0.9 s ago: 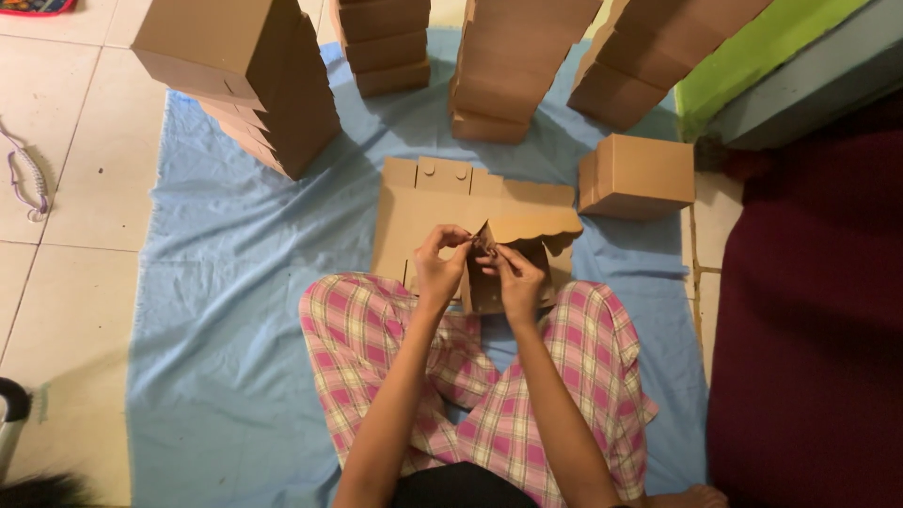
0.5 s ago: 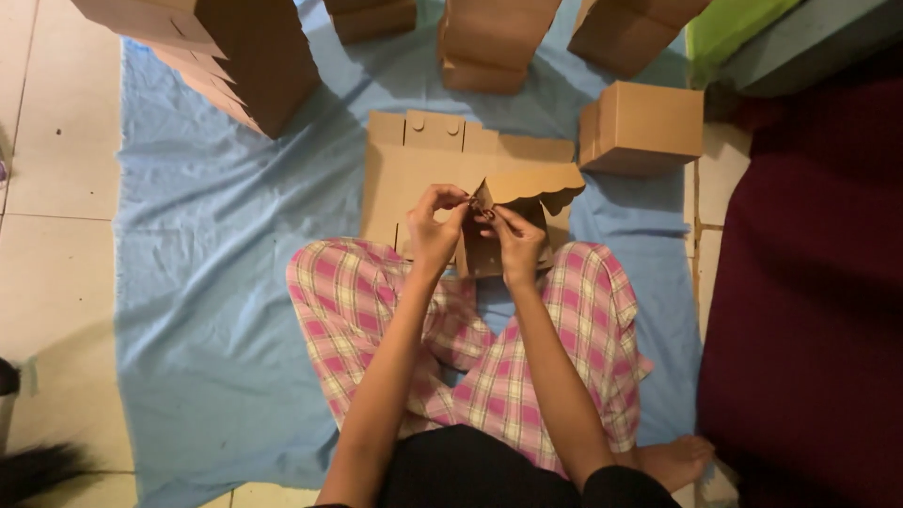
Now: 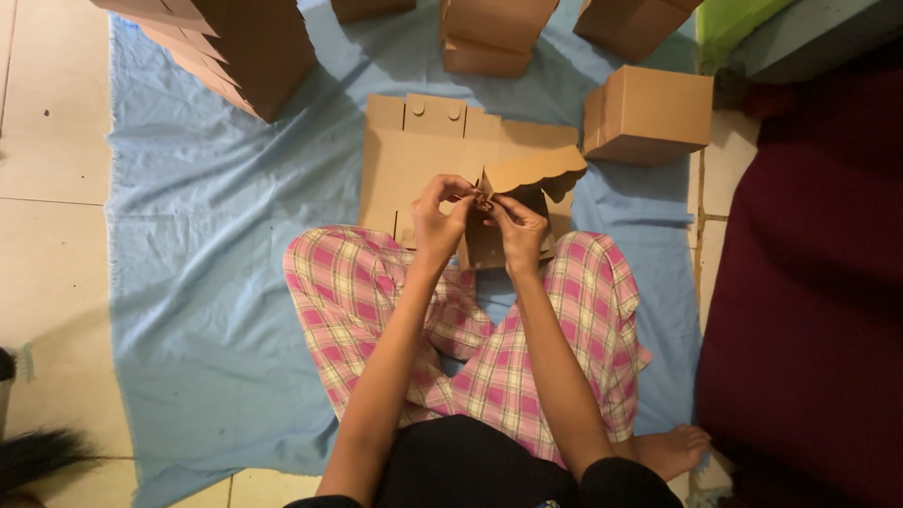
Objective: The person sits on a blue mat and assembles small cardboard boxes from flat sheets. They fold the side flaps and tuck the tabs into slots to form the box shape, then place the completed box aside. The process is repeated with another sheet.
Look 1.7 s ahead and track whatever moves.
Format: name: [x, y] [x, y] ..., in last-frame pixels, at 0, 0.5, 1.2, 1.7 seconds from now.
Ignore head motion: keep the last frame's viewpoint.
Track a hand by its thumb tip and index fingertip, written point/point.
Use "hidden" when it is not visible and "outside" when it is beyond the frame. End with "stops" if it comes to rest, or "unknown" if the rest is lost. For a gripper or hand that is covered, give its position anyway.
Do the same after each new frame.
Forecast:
left hand: [476, 197]/[470, 188] [476, 204]/[458, 160] [476, 200]/[474, 153] [466, 198]/[481, 159]
right hand: [490, 202]/[493, 195] [496, 200]/[495, 193] [512, 198]/[515, 183] unknown

